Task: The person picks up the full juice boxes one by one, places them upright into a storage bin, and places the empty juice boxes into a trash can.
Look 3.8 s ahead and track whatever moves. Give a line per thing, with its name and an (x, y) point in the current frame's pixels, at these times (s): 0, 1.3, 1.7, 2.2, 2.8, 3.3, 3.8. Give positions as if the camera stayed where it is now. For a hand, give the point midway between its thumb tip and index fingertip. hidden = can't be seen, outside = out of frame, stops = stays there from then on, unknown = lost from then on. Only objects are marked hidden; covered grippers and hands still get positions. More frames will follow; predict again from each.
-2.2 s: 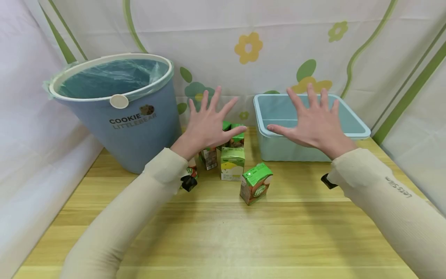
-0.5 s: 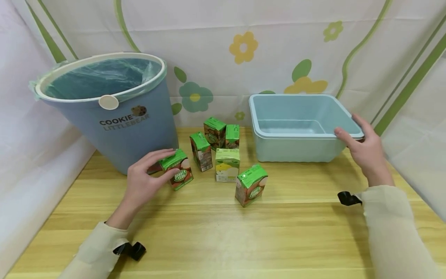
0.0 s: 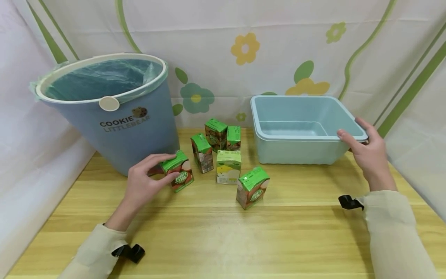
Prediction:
red and green juice box: (178, 171) (178, 172) (178, 169) (174, 163) (183, 146) (201, 128) (228, 111)
left hand: (175, 165) (170, 166) (169, 162) (166, 157) (174, 141) (191, 119) (219, 103)

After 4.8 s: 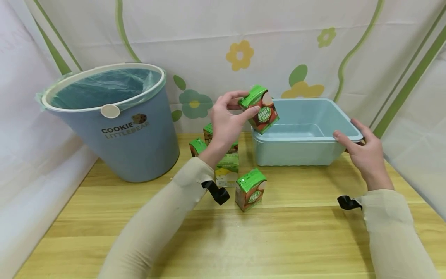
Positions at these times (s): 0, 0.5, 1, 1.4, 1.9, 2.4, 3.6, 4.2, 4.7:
red and green juice box: (259, 109) (270, 118) (274, 126) (279, 128) (283, 128) (283, 131) (273, 133) stops
left hand: (254, 99) (267, 110) (274, 119) (279, 118) (281, 120) (279, 126) (282, 119) (264, 118) (239, 135)

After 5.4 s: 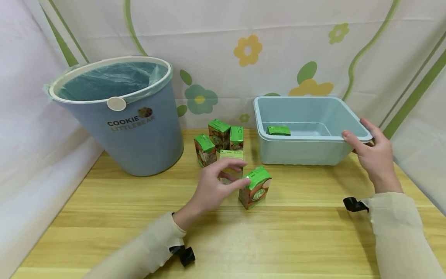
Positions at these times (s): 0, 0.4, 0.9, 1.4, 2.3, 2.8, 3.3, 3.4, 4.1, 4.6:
red and green juice box: (255, 187) (255, 187) (256, 187) (259, 186) (273, 153) (281, 131) (285, 113) (286, 110) (304, 106) (306, 115)
left hand: (248, 173) (258, 185) (256, 186) (257, 183) (264, 143) (270, 119) (275, 101) (276, 98) (300, 93) (304, 101)

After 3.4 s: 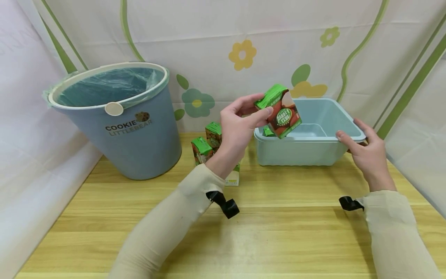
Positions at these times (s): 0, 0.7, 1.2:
red and green juice box: (279, 112) (297, 107) (299, 116)
left hand: (269, 100) (292, 95) (297, 102)

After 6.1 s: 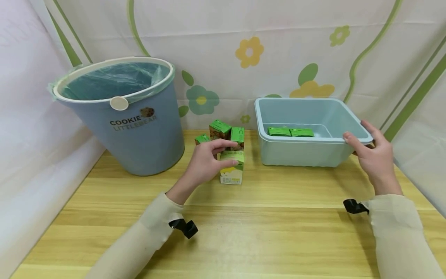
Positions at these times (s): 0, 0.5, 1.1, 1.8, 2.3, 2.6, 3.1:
yellow and pale green juice box: (232, 167) (233, 167) (241, 165) (248, 128) (257, 103) (266, 96) (274, 98)
left hand: (237, 154) (233, 158) (238, 155) (238, 115) (243, 89) (253, 83) (265, 87)

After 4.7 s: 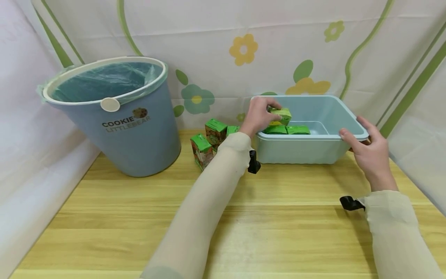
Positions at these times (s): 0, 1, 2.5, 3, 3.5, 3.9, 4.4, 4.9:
yellow and pale green juice box: (280, 118) (276, 122) (270, 121) stops
left hand: (283, 112) (287, 113) (223, 95) (143, 92) (82, 86) (72, 90) (78, 94) (79, 94)
right hand: (354, 124) (354, 125) (353, 125) (348, 111) (289, 117) (252, 126) (212, 135) (198, 147)

